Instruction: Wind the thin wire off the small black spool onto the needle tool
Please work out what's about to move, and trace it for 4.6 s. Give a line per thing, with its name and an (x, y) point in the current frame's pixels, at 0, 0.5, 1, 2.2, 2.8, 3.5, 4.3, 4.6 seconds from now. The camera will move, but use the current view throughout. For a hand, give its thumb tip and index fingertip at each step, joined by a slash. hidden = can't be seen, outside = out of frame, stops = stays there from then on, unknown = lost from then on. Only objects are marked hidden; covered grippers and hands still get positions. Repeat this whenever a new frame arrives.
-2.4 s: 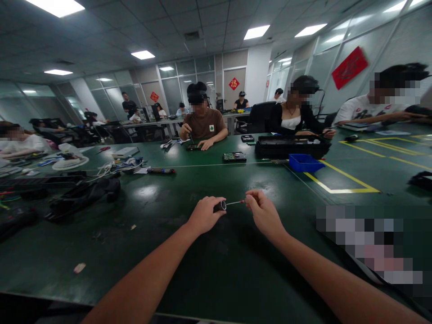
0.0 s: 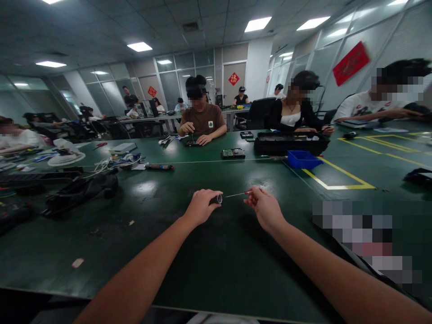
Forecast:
right hand: (250, 185)/(249, 191) (245, 186)/(242, 192) (245, 189)/(242, 196) (245, 186)/(243, 190) (242, 189)/(240, 193) (244, 189)/(241, 191) (250, 183)/(247, 188) (248, 185)/(245, 190)

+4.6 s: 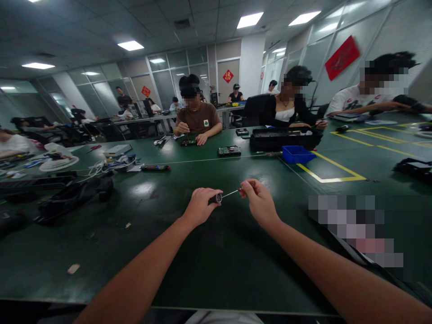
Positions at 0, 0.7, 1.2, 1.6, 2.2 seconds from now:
small black cylindrical spool with silver rim: (216, 198) (215, 198) (215, 199) (203, 187) (208, 203)
small dark ring: hidden hidden (223, 197) (211, 203) hidden
left hand: (219, 204)/(223, 193) (218, 203)/(222, 192) (218, 204)/(221, 192) (209, 189)/(208, 181) (213, 205)/(213, 201)

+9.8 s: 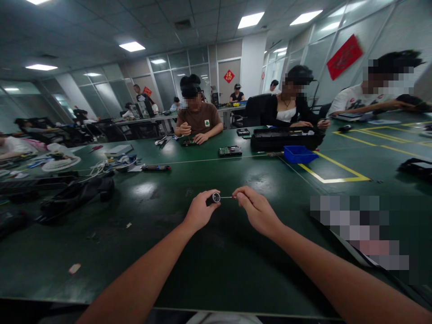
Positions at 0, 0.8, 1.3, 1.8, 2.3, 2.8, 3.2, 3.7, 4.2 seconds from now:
thin needle tool with red handle: (232, 197) (239, 191) (237, 195) (233, 197) (234, 197) (238, 191) (239, 192) (235, 196) (236, 197)
right hand: (239, 193)/(233, 198) (247, 183)/(244, 187) (238, 189)/(241, 197) (238, 195)/(234, 195) (240, 193)/(234, 192) (246, 183)/(244, 188) (246, 184)/(244, 187) (237, 192)/(242, 197) (240, 191)/(235, 191)

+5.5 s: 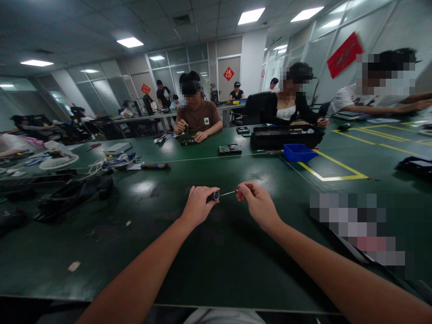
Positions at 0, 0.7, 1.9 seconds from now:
small black cylindrical spool with silver rim: (214, 196) (213, 195) (206, 188)
left hand: (217, 201)/(220, 190) (217, 200)/(218, 190) (211, 192)/(210, 183)

